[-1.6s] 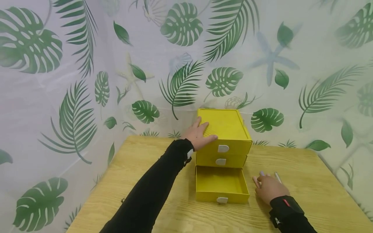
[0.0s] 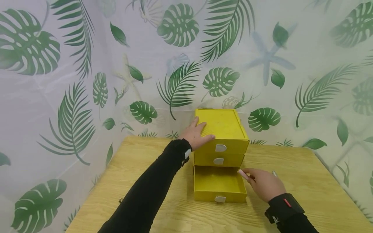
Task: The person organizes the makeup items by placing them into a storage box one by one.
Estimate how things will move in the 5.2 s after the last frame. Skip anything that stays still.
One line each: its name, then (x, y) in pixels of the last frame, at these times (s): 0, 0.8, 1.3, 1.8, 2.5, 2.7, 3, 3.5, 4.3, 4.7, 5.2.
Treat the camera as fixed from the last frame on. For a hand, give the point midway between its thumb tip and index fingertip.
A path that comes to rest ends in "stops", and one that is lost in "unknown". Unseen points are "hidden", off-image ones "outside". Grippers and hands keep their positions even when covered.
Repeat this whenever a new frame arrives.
pale pink makeup tube: (244, 175) (225, 177) (221, 181) (221, 187) (220, 188) (220, 188) hidden hidden (228, 191) stops
right hand: (242, 169) (227, 172) (221, 177) (222, 181) (223, 182) (223, 183) (225, 183) (226, 174) (259, 170) (262, 181) (260, 186)

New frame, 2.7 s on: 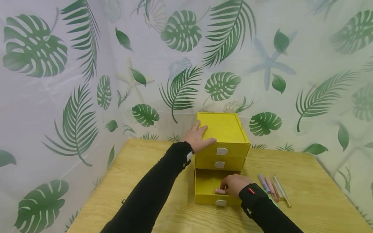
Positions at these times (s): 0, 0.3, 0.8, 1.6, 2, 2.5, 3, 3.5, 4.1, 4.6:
pale pink makeup tube: (221, 192) hidden hidden (229, 194) (229, 194) (229, 194) (229, 194) (229, 194) hidden hidden
green makeup tube: (269, 195) (269, 195) (269, 195) (269, 195) (265, 192) (261, 196) (258, 196) (249, 184) (231, 180) (224, 183)
right hand: (224, 186) (226, 186) (227, 178) (260, 174) (263, 185) (261, 190) (258, 189) (249, 179) (233, 176) (226, 178)

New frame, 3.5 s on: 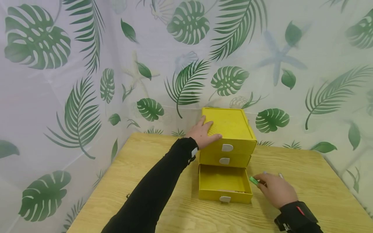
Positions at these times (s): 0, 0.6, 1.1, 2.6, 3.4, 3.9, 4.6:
green makeup tube: (255, 181) (237, 178) (229, 180) (231, 188) stops
lavender makeup tube: (269, 179) (269, 179) (269, 179) (269, 179) (269, 179) (266, 177) (259, 183)
right hand: (254, 176) (238, 173) (231, 175) (232, 174) (264, 170) (264, 171) (260, 175)

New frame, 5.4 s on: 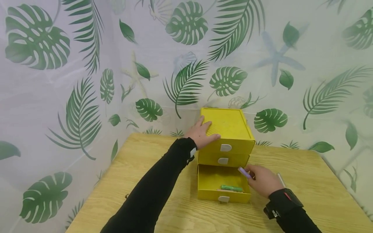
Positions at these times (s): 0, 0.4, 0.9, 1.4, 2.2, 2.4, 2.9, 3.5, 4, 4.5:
lavender makeup tube: (245, 173) (229, 175) (226, 180) (225, 184) stops
pink and rose-gold lip gloss: (274, 186) (274, 186) (274, 186) (274, 186) (274, 186) (274, 186) (274, 186) (274, 186) (266, 181) (263, 187)
right hand: (246, 171) (231, 170) (227, 175) (227, 177) (229, 174) (231, 172) (252, 171) (267, 176) (268, 179) (264, 182)

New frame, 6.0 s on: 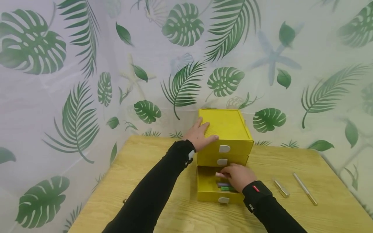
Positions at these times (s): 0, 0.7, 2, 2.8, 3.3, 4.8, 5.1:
lavender makeup tube: (224, 185) (224, 185) (224, 185) (224, 185) (224, 185) (224, 185) (218, 178)
silver lipstick tube: (282, 188) (282, 188) hidden hidden (270, 187) (225, 187) (224, 184)
right hand: (223, 172) (224, 175) (260, 174) (275, 176) (270, 179) (228, 180) (226, 177)

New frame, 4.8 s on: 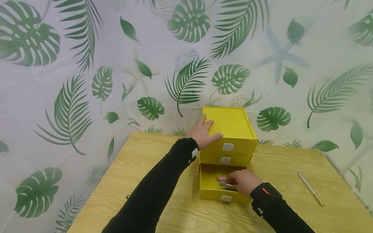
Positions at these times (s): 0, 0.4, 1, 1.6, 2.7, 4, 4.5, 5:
lavender makeup tube: (223, 183) (222, 176) (224, 175) (229, 179) (229, 179) (229, 179) hidden hidden
white and gold makeup pen: (311, 188) (311, 188) (311, 188) (311, 188) hidden (240, 174) (226, 179) (224, 182)
right hand: (231, 178) (229, 175) (232, 175) (260, 169) unknown

